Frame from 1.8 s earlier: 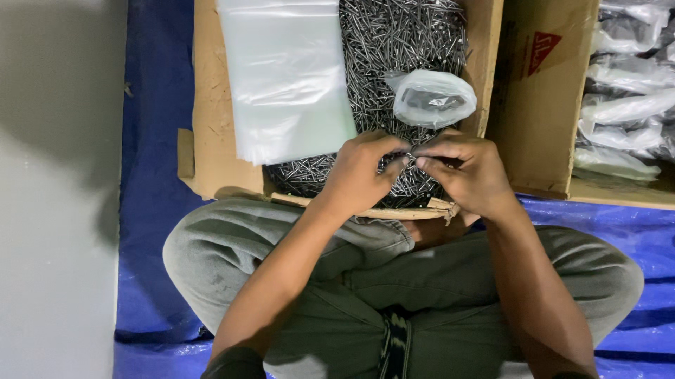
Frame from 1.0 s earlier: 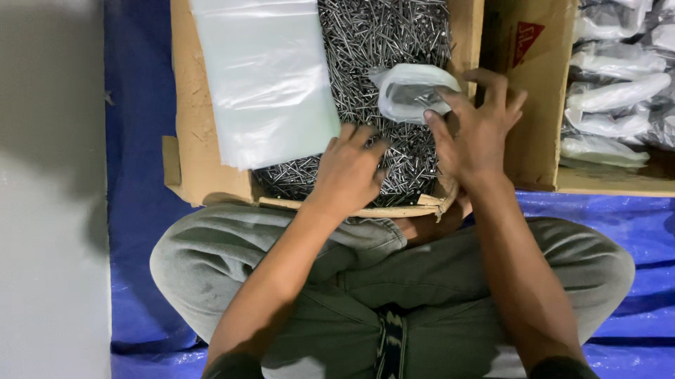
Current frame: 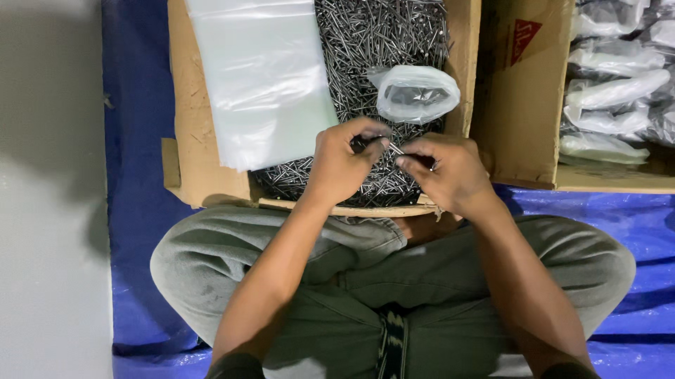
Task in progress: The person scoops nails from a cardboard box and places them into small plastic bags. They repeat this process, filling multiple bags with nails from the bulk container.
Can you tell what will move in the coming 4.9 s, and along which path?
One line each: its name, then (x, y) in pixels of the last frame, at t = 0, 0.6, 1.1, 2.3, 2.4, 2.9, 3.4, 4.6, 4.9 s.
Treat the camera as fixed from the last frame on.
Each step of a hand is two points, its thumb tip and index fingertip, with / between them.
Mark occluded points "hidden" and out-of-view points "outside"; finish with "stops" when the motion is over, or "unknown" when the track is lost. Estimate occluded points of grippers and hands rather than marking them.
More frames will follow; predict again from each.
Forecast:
small bunch of steel nails: (393, 147) (429, 116) hidden hidden hidden hidden hidden hidden hidden
left hand: (387, 141)/(392, 127) (390, 177)/(403, 153) (387, 162)/(400, 156) (386, 157)/(397, 151) (385, 152)/(395, 145) (392, 157)/(399, 143) (392, 154)/(401, 138) (366, 109)/(382, 91) (370, 109)/(381, 92)
right hand: (401, 164)/(400, 156) (426, 127)/(429, 115) (407, 165)/(399, 156) (403, 162)/(397, 157) (406, 161)/(401, 152) (411, 150)/(408, 136) (410, 151)/(403, 142) (458, 103)/(455, 103) (462, 111)/(467, 111)

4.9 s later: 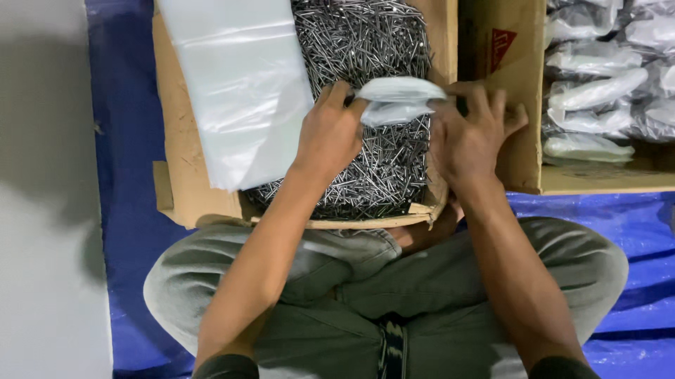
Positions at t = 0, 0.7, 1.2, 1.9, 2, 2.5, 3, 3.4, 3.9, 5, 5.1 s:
small bunch of steel nails: hidden hidden hidden (396, 158) (390, 165) (391, 160) (391, 155) (392, 153) (402, 138) hidden hidden
left hand: (353, 123)/(363, 107) (370, 147)/(381, 108) (368, 172)/(383, 148) (387, 171)/(400, 158) (385, 175)/(391, 157) (386, 164)/(387, 148) (381, 160)/(384, 148) (386, 164)/(388, 149) (381, 160)/(378, 139) (373, 161)/(376, 154) (379, 163)/(381, 155)
right hand: (444, 121)/(449, 121) (414, 140)/(412, 130) (420, 146)/(420, 130) (409, 156)/(404, 145) (401, 172)/(388, 163) (403, 164)/(398, 158) (401, 155)/(395, 143) (404, 148)/(401, 141) (418, 138)/(420, 133) (395, 152)/(391, 145) (394, 149)/(390, 143)

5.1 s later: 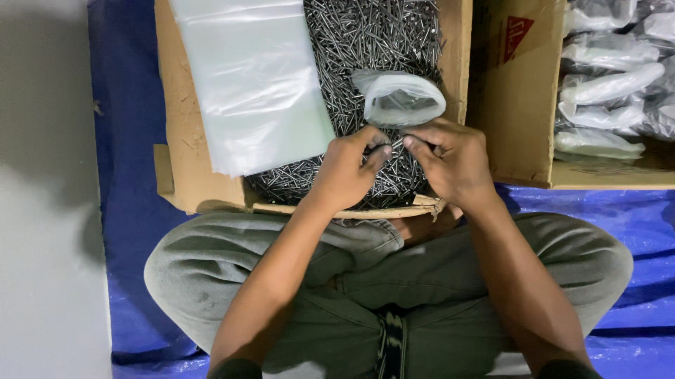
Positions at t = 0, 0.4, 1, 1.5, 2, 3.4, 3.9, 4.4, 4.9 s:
small bunch of steel nails: (397, 144) (397, 154) (415, 103) hidden hidden hidden hidden hidden hidden
small bunch of steel nails: hidden hidden hidden (376, 152) (389, 142) (414, 103) hidden hidden hidden
small bunch of steel nails: hidden hidden hidden hidden hidden hidden (376, 156) (381, 157) (391, 159)
left hand: (388, 153)/(389, 145) (388, 150)/(393, 145) (386, 160)/(378, 146) (383, 163)/(393, 151) (384, 140)/(388, 128) (370, 183)/(356, 170) (369, 173)/(370, 167) (375, 167)/(381, 162) (380, 171)/(388, 169)
right hand: (404, 139)/(401, 133) (412, 159)/(409, 152) (418, 108)/(421, 102) (418, 120)/(422, 113) (398, 152)/(393, 141) (418, 111)/(427, 108) (387, 148)/(382, 140) (394, 157)/(390, 150) (404, 161)/(404, 164)

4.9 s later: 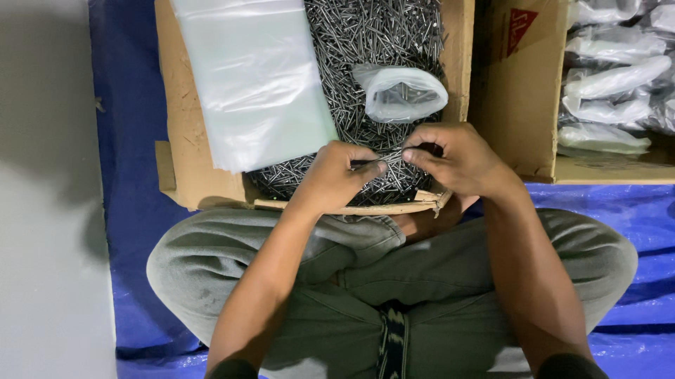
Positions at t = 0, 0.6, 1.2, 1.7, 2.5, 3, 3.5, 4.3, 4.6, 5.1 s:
small bunch of steel nails: (392, 154) (388, 148) (393, 139) (416, 98) hidden hidden hidden hidden hidden hidden
left hand: (382, 167)/(390, 164) (376, 159)/(383, 160) (376, 149)/(381, 152) (367, 149)/(370, 138) (360, 130)/(374, 106) (396, 131)/(393, 81) (372, 127)/(380, 108) (372, 182)/(377, 152) (363, 174)/(377, 151) (369, 165)/(375, 158)
right hand: (406, 156)/(405, 159) (403, 147)/(406, 149) (409, 142)/(412, 142) (426, 109)/(426, 107) (439, 106)/(440, 110) (417, 142)/(406, 134) (420, 136)/(429, 117) (422, 132)/(428, 91) (427, 132)/(432, 99) (416, 140)/(418, 116)

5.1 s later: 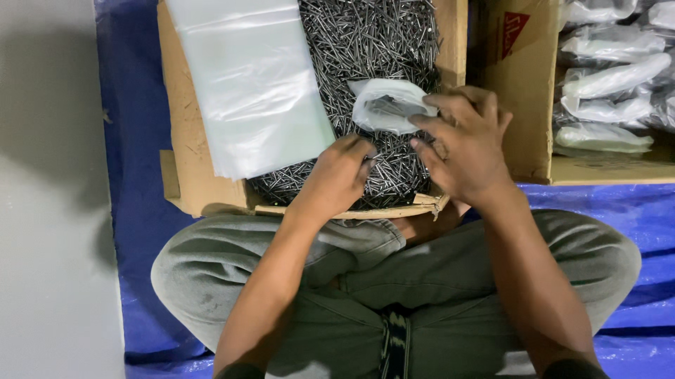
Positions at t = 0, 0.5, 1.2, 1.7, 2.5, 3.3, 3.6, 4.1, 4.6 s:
small bunch of steel nails: hidden (387, 157) (389, 144) (402, 101) hidden hidden hidden hidden hidden
small bunch of steel nails: hidden hidden hidden hidden (377, 158) (385, 150) (388, 151) (397, 117) hidden
left hand: (365, 169)/(372, 163) (383, 164)/(388, 153) (360, 139)/(362, 127) (378, 203)/(381, 152) (367, 164)/(377, 152) (373, 158)/(383, 146) (375, 161)/(386, 146) (364, 162)/(368, 142) (349, 173)/(360, 173)
right hand: (411, 144)/(412, 120) (392, 163)/(383, 149) (405, 150)/(402, 146) (405, 115)/(412, 108) (386, 163)/(378, 151) (403, 150)/(395, 142) (400, 146)/(389, 122) (402, 121)/(407, 118) (400, 118)/(406, 108)

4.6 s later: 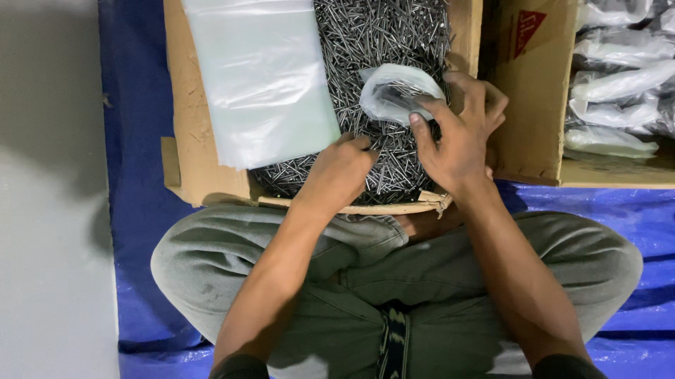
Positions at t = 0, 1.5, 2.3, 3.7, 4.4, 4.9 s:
small bunch of steel nails: hidden (391, 136) (417, 102) hidden hidden hidden
left hand: (355, 168)/(367, 168) (381, 141)/(386, 133) (360, 167)/(383, 161) (382, 147)/(386, 136) (380, 142)/(382, 131) (381, 139)/(381, 124)
right hand: (413, 113)/(418, 103) (405, 147)/(404, 144) (421, 109)/(428, 106) (420, 115)/(428, 113) (406, 132)/(405, 117) (400, 150)/(396, 145)

